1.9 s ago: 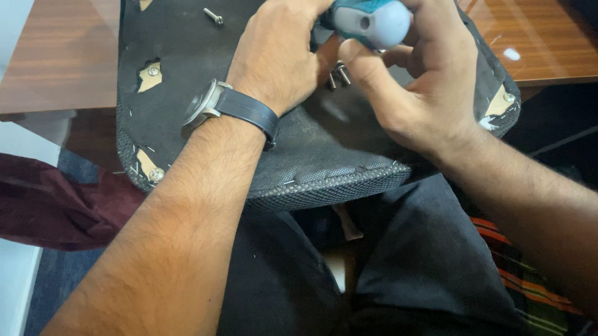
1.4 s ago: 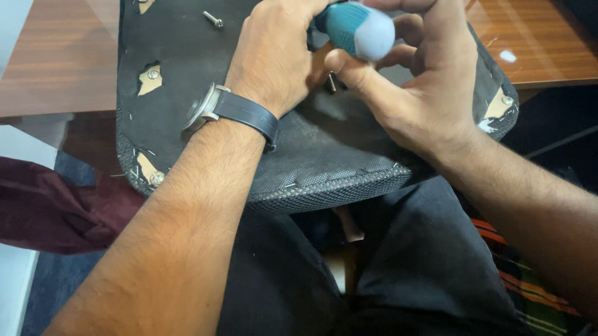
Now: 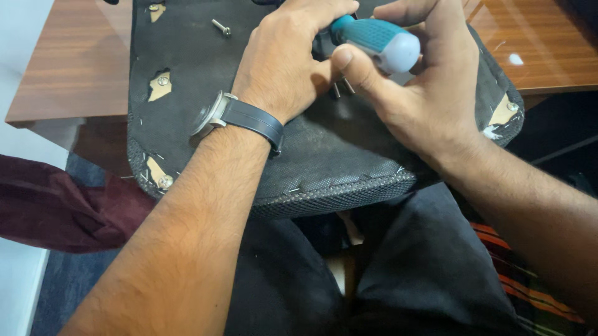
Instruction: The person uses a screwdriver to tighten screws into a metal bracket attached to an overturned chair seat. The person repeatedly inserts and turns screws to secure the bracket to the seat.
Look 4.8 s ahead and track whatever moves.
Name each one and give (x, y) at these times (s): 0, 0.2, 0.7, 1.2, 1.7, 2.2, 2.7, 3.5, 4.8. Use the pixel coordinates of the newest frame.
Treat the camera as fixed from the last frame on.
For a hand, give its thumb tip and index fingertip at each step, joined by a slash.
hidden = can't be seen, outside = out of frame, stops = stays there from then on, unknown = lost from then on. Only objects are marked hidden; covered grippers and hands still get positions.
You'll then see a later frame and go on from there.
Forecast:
teal and grey screwdriver: (373, 42) (367, 46) (352, 65) (329, 45) (350, 29) (325, 5) (341, 7) (313, 9) (317, 10)
left hand: (345, 59)/outside (341, 58)/(351, 7) (333, 58)/(338, 8) (343, 58)/(334, 4) (340, 32)/(334, 0) (333, 31)/outside (333, 37)/outside (324, 29)/(323, 13) (338, 26)/(319, 12)
right hand: (349, 67)/(387, 23) (343, 74)/(366, 19) (320, 87)/(336, 34) (308, 83)/(325, 19) (310, 48)/outside (300, 41)/outside (290, 38)/outside (301, 39)/outside (310, 39)/outside

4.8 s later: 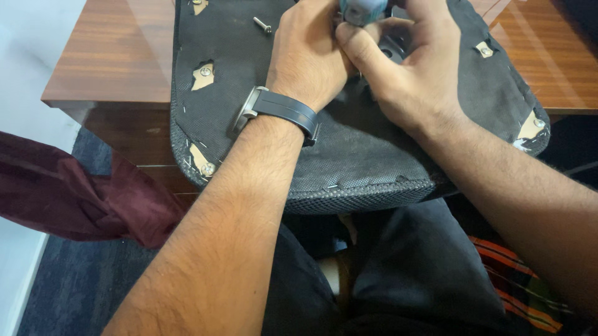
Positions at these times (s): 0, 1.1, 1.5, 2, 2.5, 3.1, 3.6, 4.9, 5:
teal and grey screwdriver: (363, 10) (381, 10) (394, 11) (389, 2) (383, 2) outside outside (396, 4) (404, 2)
left hand: (376, 28)/(358, 13) (359, 28)/(352, 13) (354, 31)/(365, 1) (354, 34)/outside (358, 40)/outside (366, 29)/outside (378, 22)/outside (365, 36)/outside (366, 38)/outside
right hand: (353, 37)/outside (351, 33)/outside (353, 35)/outside (359, 32)/outside (353, 34)/outside (352, 31)/outside (357, 24)/outside (360, 28)/outside (360, 29)/outside

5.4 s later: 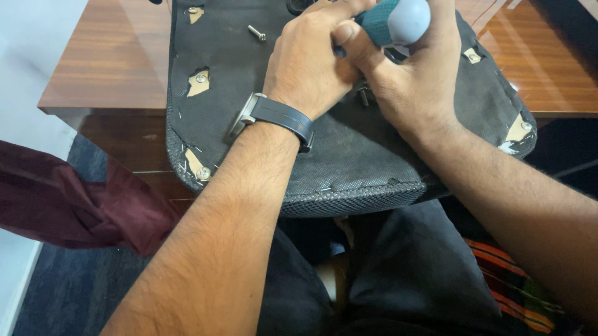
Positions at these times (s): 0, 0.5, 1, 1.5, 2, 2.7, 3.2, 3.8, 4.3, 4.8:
teal and grey screwdriver: (392, 22) (385, 17) (372, 31) (361, 19) (366, 16) (370, 18) (376, 19) (386, 26) stops
left hand: (366, 52)/(374, 4) (354, 47)/(363, 9) (356, 45)/(356, 17) (357, 47)/(357, 20) (358, 41)/(354, 16) (348, 32)/outside (344, 46)/outside (360, 49)/outside (358, 49)/outside (351, 52)/(365, 1)
right hand: (349, 40)/outside (354, 44)/outside (349, 59)/(365, 21) (352, 49)/(374, 3) (355, 49)/(377, 7) (352, 48)/(379, 2) (350, 49)/outside (352, 45)/outside (357, 48)/(388, 1) (360, 49)/(385, 6)

